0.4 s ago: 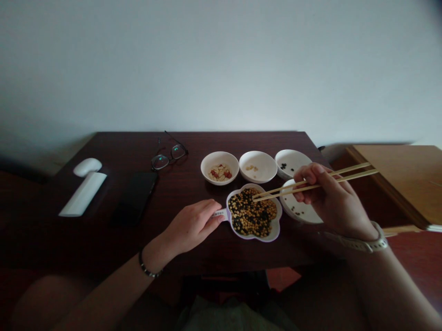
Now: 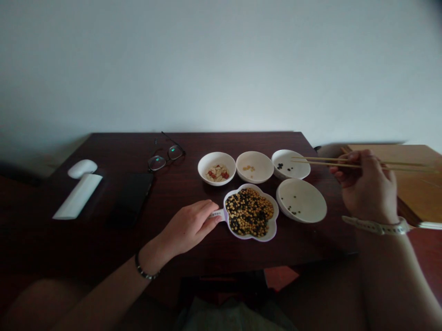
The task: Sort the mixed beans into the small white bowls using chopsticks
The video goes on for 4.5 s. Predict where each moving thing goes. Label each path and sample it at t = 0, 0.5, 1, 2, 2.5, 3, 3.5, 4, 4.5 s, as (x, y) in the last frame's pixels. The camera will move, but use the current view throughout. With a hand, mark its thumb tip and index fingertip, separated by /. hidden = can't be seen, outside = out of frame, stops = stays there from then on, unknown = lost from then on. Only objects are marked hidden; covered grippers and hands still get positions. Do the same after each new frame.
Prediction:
pair of wooden chopsticks: (359, 164) (301, 187) (298, 188) (296, 191) (297, 188) (294, 191) stops
left hand: (221, 217)/(218, 219) (220, 217)/(218, 218) (221, 217)/(219, 218) (221, 217)/(219, 218) (220, 217)/(218, 219) (220, 217)/(219, 218) (164, 193)/(160, 189) (149, 191)/(149, 191) (185, 197)/(184, 196)
right hand: (360, 150)/(354, 160) (293, 174)/(287, 188) (285, 177)/(281, 191) (282, 179)/(280, 195) (285, 176)/(282, 192) (280, 180)/(279, 196) stops

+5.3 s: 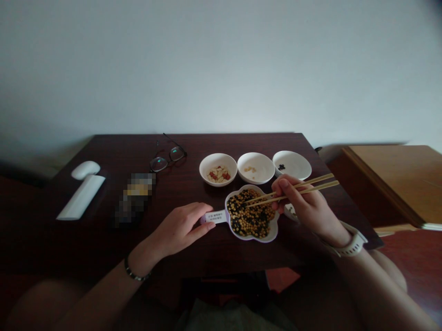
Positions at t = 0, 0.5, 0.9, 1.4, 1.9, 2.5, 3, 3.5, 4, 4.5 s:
pair of wooden chopsticks: (292, 191) (300, 189) (296, 192) (358, 169) (310, 188) (302, 192) (302, 193) (308, 189) (353, 171) (311, 191)
right hand: (280, 181)/(278, 197) (286, 177)/(283, 194) (282, 180)/(280, 196) (353, 153)/(344, 167) (301, 174)/(299, 191) (288, 182)/(284, 198) (288, 181)/(284, 197) (298, 175)/(296, 194) (350, 154)/(342, 171) (298, 179)/(299, 200)

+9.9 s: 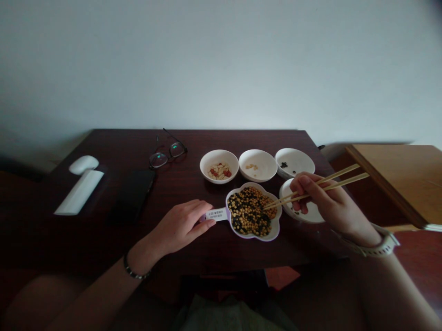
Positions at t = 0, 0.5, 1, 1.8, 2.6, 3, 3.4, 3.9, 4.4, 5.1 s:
pair of wooden chopsticks: (314, 188) (312, 189) (311, 189) (313, 190) (360, 170) (351, 174) (313, 191) stops
right hand: (300, 176)/(299, 197) (298, 176)/(296, 196) (298, 177)/(295, 196) (299, 177)/(297, 197) (364, 153)/(350, 171) (347, 156)/(339, 174) (300, 179)/(300, 199) (298, 178)/(301, 199) (301, 177)/(301, 197) (298, 179)/(296, 196)

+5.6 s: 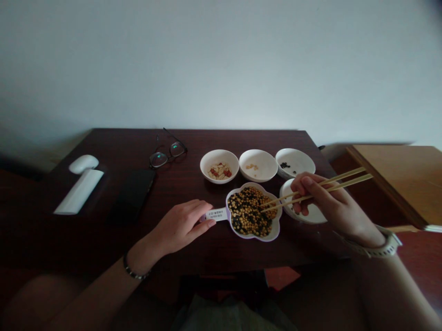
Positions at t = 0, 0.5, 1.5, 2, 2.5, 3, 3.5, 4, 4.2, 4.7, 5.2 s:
pair of wooden chopsticks: (315, 190) (312, 191) (313, 190) (313, 190) (360, 173) (347, 175) (308, 191) (324, 185) (361, 171) (348, 175) (300, 198)
right hand: (301, 178)/(298, 196) (298, 179)/(295, 197) (299, 178)/(296, 196) (301, 177)/(298, 194) (360, 156)/(350, 176) (344, 158)/(337, 177) (297, 178)/(293, 195) (319, 167)/(316, 188) (359, 154)/(352, 172) (343, 159)/(335, 175) (287, 189)/(283, 202)

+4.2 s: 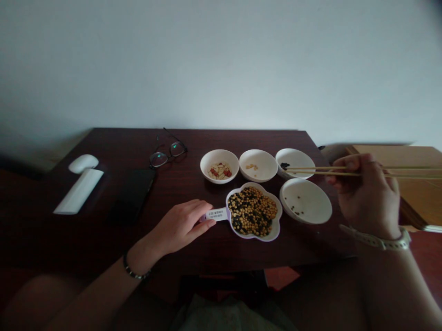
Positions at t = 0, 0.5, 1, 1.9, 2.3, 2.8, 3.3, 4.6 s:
pair of wooden chopsticks: (361, 171) (348, 175) (301, 198) (318, 190) (360, 180) (312, 194) (300, 197) (341, 187)
right hand: (359, 154)/(352, 172) (343, 159)/(335, 175) (287, 189)/(283, 202) (317, 172)/(317, 192) (353, 159)/(362, 177) (298, 182)/(291, 196) (285, 187)/(282, 202) (338, 171)/(337, 192)

